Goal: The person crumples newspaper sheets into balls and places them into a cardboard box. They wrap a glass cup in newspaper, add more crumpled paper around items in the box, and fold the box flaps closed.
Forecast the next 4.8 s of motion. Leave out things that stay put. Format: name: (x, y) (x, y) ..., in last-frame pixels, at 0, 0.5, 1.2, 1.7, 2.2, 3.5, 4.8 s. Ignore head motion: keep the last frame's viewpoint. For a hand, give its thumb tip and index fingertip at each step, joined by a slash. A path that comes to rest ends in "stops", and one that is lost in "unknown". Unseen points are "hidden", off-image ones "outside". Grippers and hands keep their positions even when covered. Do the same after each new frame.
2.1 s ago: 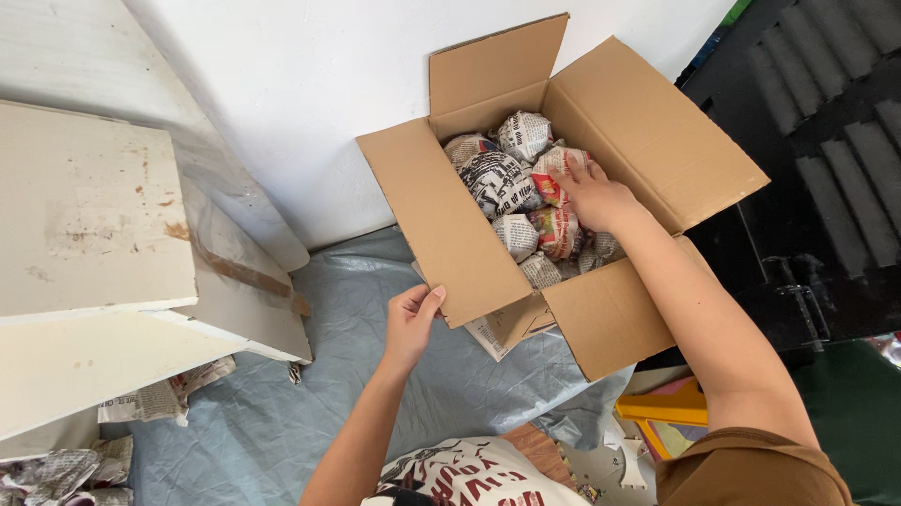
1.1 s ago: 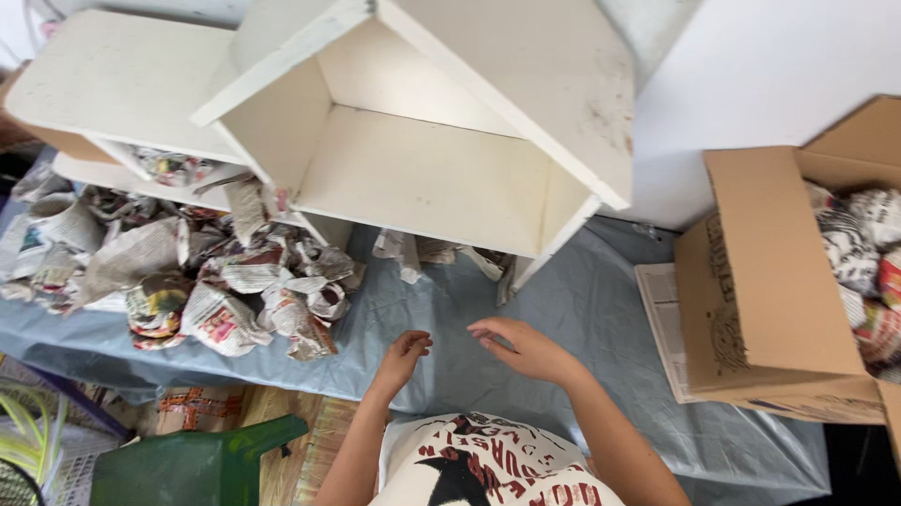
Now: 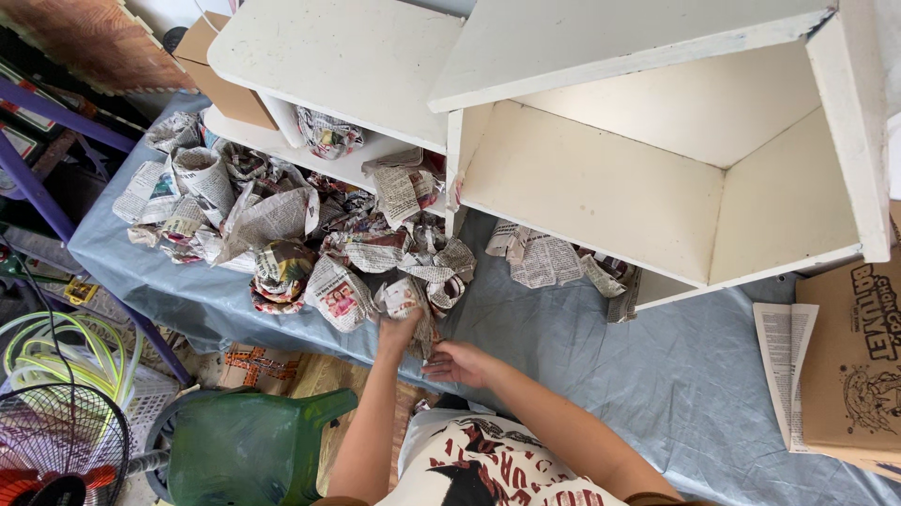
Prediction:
newspaper-wrapped cup: (403, 302) (454, 343) (649, 371) outside outside outside outside
left hand: (425, 303)/(398, 306) (470, 362)/(449, 335) (688, 391)/(668, 343) outside outside outside outside
right hand: (427, 342)/(417, 349) (480, 334)/(453, 342) (725, 392)/(712, 375) outside outside outside outside

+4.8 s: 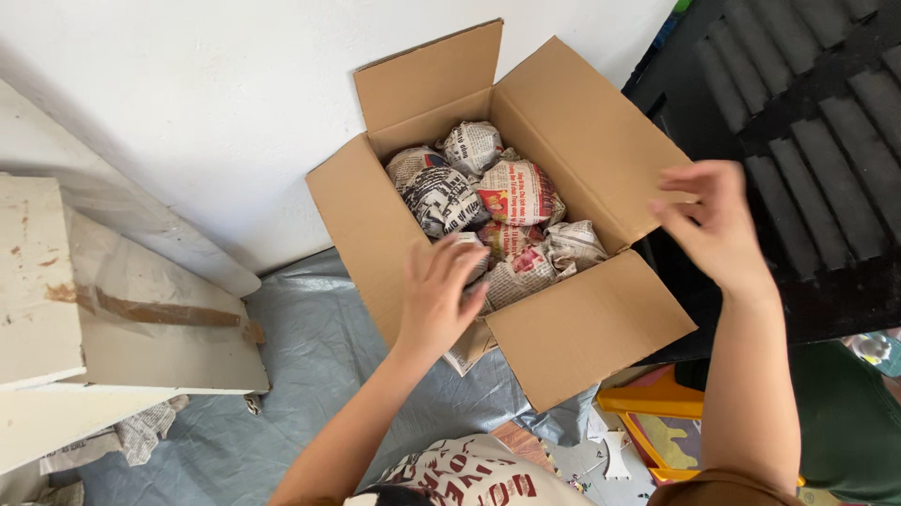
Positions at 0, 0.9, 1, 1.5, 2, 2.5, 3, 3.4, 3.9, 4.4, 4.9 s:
cardboard box: (496, 225) (464, 240) (453, 244) (421, 292) (400, 324) (427, 283) (431, 297) (441, 293) (440, 296) (420, 315) (451, 306)
left hand: (482, 287)/(478, 255) (328, 312)/(346, 312) (311, 317)/(327, 324) (275, 402)/(286, 413) (251, 455)/(256, 457) (282, 368)/(294, 374) (272, 442)/(292, 419) (303, 381)/(327, 353) (263, 239)/(295, 216) (215, 223)/(267, 207) (386, 317)/(346, 273)
right hand: (657, 211)/(684, 175) (592, 227)/(582, 214) (580, 242)/(572, 227) (549, 314)/(544, 294) (528, 354)/(535, 324) (583, 286)/(574, 280) (580, 324)/(571, 307) (578, 318)/(567, 307) (585, 314)/(587, 304) (542, 350)/(536, 364) (534, 329)/(532, 296)

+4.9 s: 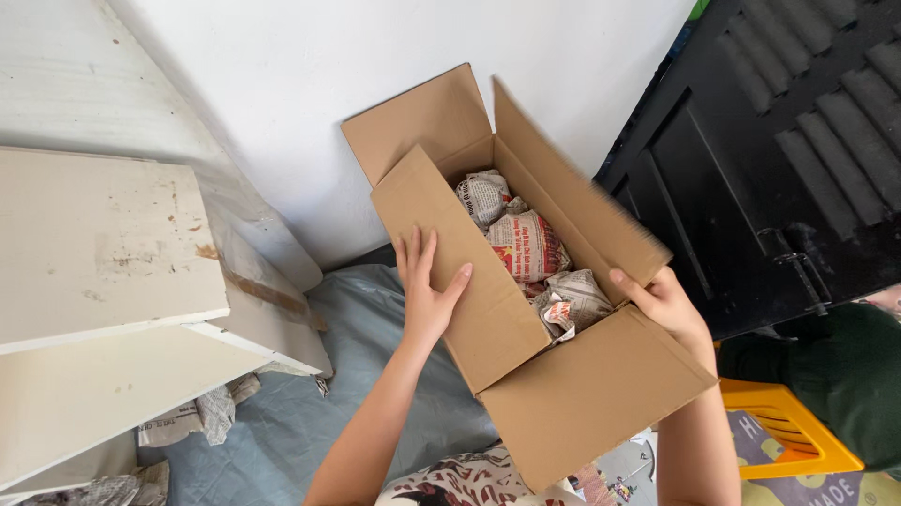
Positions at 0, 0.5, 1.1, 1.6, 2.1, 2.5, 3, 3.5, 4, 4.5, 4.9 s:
cardboard box: (514, 274) (499, 274) (508, 250) (499, 250) (503, 263) (524, 279) (513, 280) (516, 275) (509, 257) (503, 258) (487, 267)
left hand: (467, 272)/(433, 234) (466, 388)/(463, 339) (505, 363)/(502, 349) (492, 330)/(435, 303) (495, 324)/(461, 285) (506, 296)/(511, 274) (442, 407)/(413, 369) outside/(542, 410) (501, 328)/(487, 297) (528, 339)/(503, 299) (390, 327)/(357, 307)
right hand: (608, 268)/(601, 243) (633, 285)/(582, 304) (660, 289)/(602, 269) (581, 271)/(593, 232) (516, 311)/(518, 270) (618, 385)/(611, 366) (631, 285)/(648, 222) (663, 265)/(657, 261) (583, 306)/(583, 281) (660, 266)/(730, 249) (565, 316)/(556, 297)

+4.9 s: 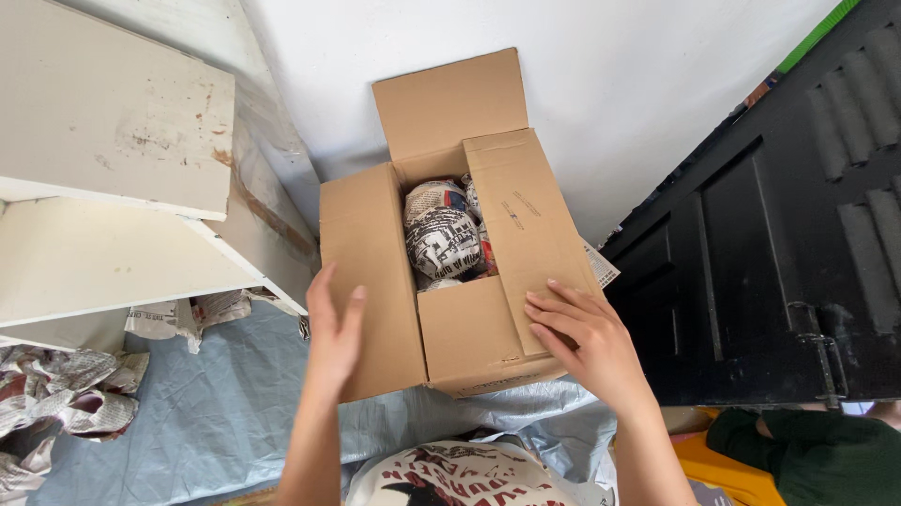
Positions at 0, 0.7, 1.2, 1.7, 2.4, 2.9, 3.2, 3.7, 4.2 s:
cardboard box: (472, 260) (495, 255) (495, 250) (492, 247) (486, 255) (496, 253) (495, 254) (478, 267) (494, 267)
left hand: (360, 292)/(336, 263) (538, 377)/(537, 314) (532, 374)/(531, 312) (467, 355)/(486, 311) (395, 140)/(354, 123) (457, 280)/(464, 214) (463, 307)/(459, 220) (434, 276)/(418, 216) (465, 332)/(470, 279)
right hand: (534, 331)/(531, 309) (534, 126)/(541, 102) (554, 93)/(523, 104) (468, 205)/(467, 152) (630, 279)/(620, 255) (534, 362)/(540, 296) (717, 244)/(719, 207) (512, 297)/(501, 257) (514, 295)/(506, 259)

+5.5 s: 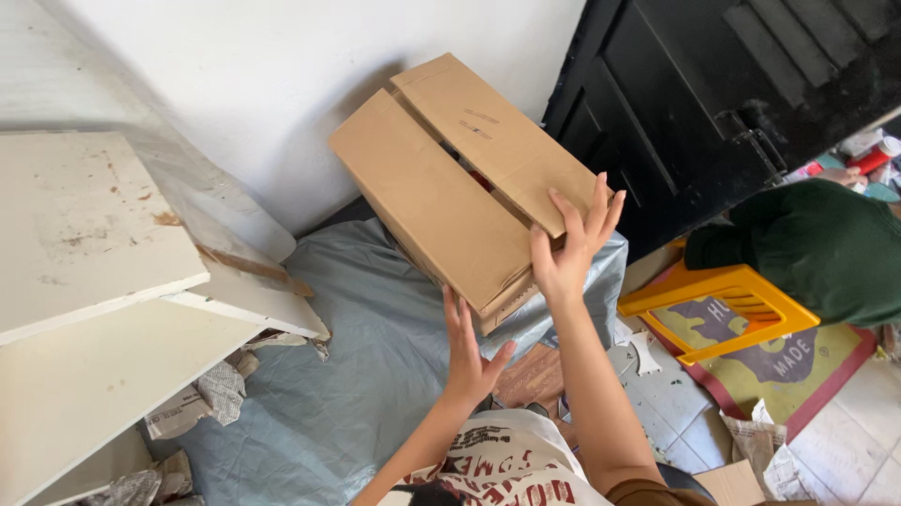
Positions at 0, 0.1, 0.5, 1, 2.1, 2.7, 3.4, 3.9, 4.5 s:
cardboard box: (465, 183) (463, 180) (461, 156) (461, 90) (442, 118) (370, 170) (135, 419) stops
small newspaper-wrapped cup: (177, 501) (177, 501) (177, 501) (177, 501) (177, 501) (177, 501) (177, 501) (162, 499) (159, 499)
left hand: (511, 338)/(458, 294) (500, 319)/(447, 281) (506, 293)/(443, 268) (498, 217)/(447, 191) (504, 216)/(495, 174) (325, 380)/(321, 364) outside outside outside
right hand: (535, 228)/(551, 195) (536, 232)/(548, 202) (551, 216)/(550, 201) (545, 145)/(540, 140) (508, 158)/(504, 141) (476, 179)/(466, 171) (203, 481)/(184, 463) outside outside

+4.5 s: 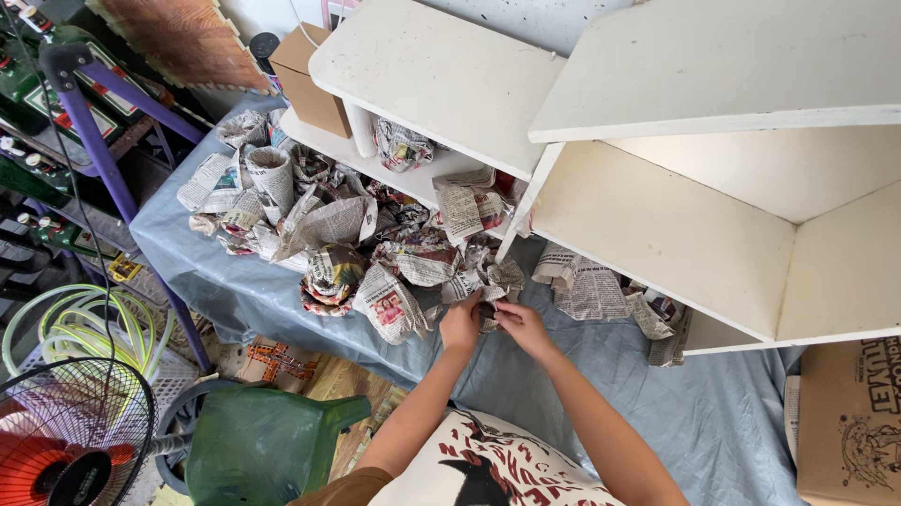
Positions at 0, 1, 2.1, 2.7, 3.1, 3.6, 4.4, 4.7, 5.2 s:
small newspaper-wrapped cup: (483, 312) (503, 327) (449, 316) (451, 309) (454, 313) (452, 317) (459, 324) stops
clear glass cup: hidden hidden hidden hidden (582, 309) (684, 405) (697, 417) stops
crumpled newspaper sheet: (583, 284) (583, 284) (583, 284) (583, 284) (583, 284) (583, 284) (581, 302) (593, 301) (578, 292)
left hand: (476, 305)/(480, 287) (499, 322)/(505, 298) (446, 308)/(442, 291) (442, 306)/(432, 294) (456, 306)/(437, 297) (462, 326)/(432, 309) (563, 311)/(561, 306) (605, 314)/(596, 309) (604, 291)/(564, 262)
right hand: (492, 313)/(490, 299) (499, 337)/(505, 302) (513, 267)/(539, 244) (529, 232)/(549, 233) (569, 334)/(592, 340) (660, 411)/(686, 427) (674, 420)/(704, 434) stops

